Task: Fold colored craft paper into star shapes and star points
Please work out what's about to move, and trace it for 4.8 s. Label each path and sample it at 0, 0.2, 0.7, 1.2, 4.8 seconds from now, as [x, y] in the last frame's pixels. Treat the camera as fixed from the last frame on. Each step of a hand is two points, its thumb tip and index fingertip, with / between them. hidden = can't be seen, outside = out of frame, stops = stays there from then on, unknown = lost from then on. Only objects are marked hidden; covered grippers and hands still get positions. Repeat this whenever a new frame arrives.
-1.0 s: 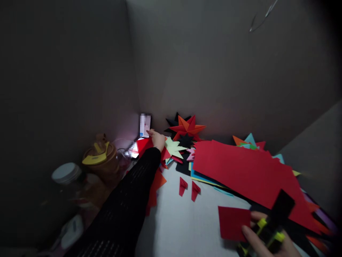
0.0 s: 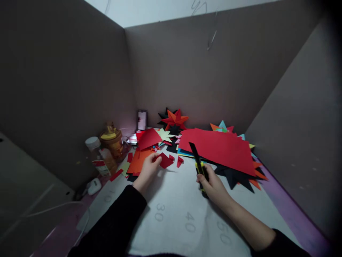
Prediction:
yellow and black utility knife: [199, 170] [197, 168] [197, 171] [197, 171] [182, 191]
small red paper square: [165, 161] [161, 155] [162, 156] [162, 156] [169, 182]
right hand: [200, 173]/[198, 165] [203, 174]/[198, 165] [202, 175]/[197, 166] [202, 175]/[196, 166] [185, 197]/[172, 190]

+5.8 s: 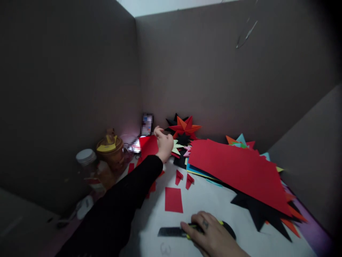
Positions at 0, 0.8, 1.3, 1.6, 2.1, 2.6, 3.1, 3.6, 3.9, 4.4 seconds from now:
yellow and black utility knife: [195, 231] [204, 248] [234, 207] [267, 238] stops
small red paper square: [173, 200] [173, 200] [176, 202] [179, 203] [202, 202] [200, 204] [200, 205] [199, 200] [195, 198] [194, 199]
small red paper square: hidden hidden hidden [190, 225] [181, 219] [181, 217] [173, 197] [162, 189] [156, 185] [156, 185]
right hand: [198, 234]/[181, 222] [217, 240]/[198, 224] [240, 209]/[232, 194] [212, 221]/[204, 204] [212, 214]/[209, 213] [209, 215]/[207, 215] [209, 216]/[207, 215] [212, 215]/[210, 197] [216, 219]/[212, 202] [214, 220]/[211, 220]

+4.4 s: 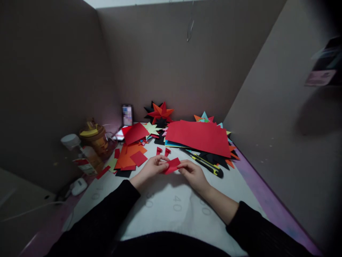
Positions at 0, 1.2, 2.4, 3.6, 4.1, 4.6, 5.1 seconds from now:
left hand: [171, 165]/[169, 162] [170, 164]/[167, 163] [172, 170]/[173, 172] [173, 170]/[170, 174] [173, 171]/[170, 174] [173, 170]/[170, 173] [171, 165]/[169, 167]
right hand: [179, 168]/[178, 168] [179, 172]/[173, 169] [179, 168]/[178, 170] [180, 166]/[182, 170] [180, 166]/[183, 170] [180, 166]/[184, 166] [183, 163]/[189, 160]

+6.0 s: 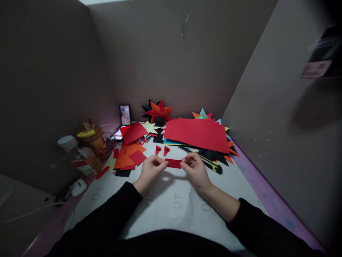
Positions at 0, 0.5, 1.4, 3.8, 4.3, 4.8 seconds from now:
small red paper square: [174, 163] [174, 162] [174, 161] [129, 150] [130, 151] [132, 152]
left hand: [168, 162]/[163, 164] [171, 166]/[170, 159] [170, 165]/[166, 159] [131, 149]/[129, 149] [133, 149]/[130, 149] [134, 151]/[131, 150]
right hand: [181, 163]/[187, 159] [180, 162]/[186, 153] [182, 158]/[183, 159] [126, 120]/[125, 114] stops

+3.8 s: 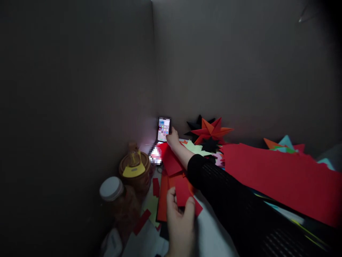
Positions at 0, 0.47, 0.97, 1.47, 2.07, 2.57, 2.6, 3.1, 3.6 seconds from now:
small red paper square: [182, 192] [184, 195] [185, 195] [183, 191] [235, 226] [248, 251] [251, 253] [247, 255] [233, 238]
left hand: [189, 196]/[179, 187] [192, 197]/[181, 188] [192, 197]/[181, 188] [193, 195]/[180, 188] [245, 248]/[224, 223] outside/[239, 239] outside/[240, 241] outside/[240, 248] [239, 247]/[227, 229]

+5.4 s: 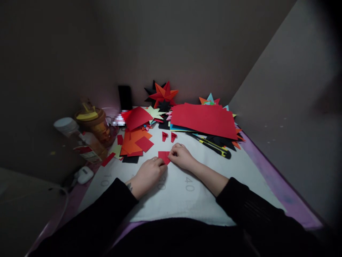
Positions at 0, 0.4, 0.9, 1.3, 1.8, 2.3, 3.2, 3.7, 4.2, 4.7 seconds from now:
right hand: [170, 155]/[170, 158] [169, 155]/[170, 158] [168, 156]/[170, 155] [175, 157]/[169, 157] [173, 161]/[165, 160] [174, 169]/[167, 168] [174, 167]/[165, 166] [173, 167]/[165, 166] [174, 168]/[165, 166] [176, 164]/[167, 164]

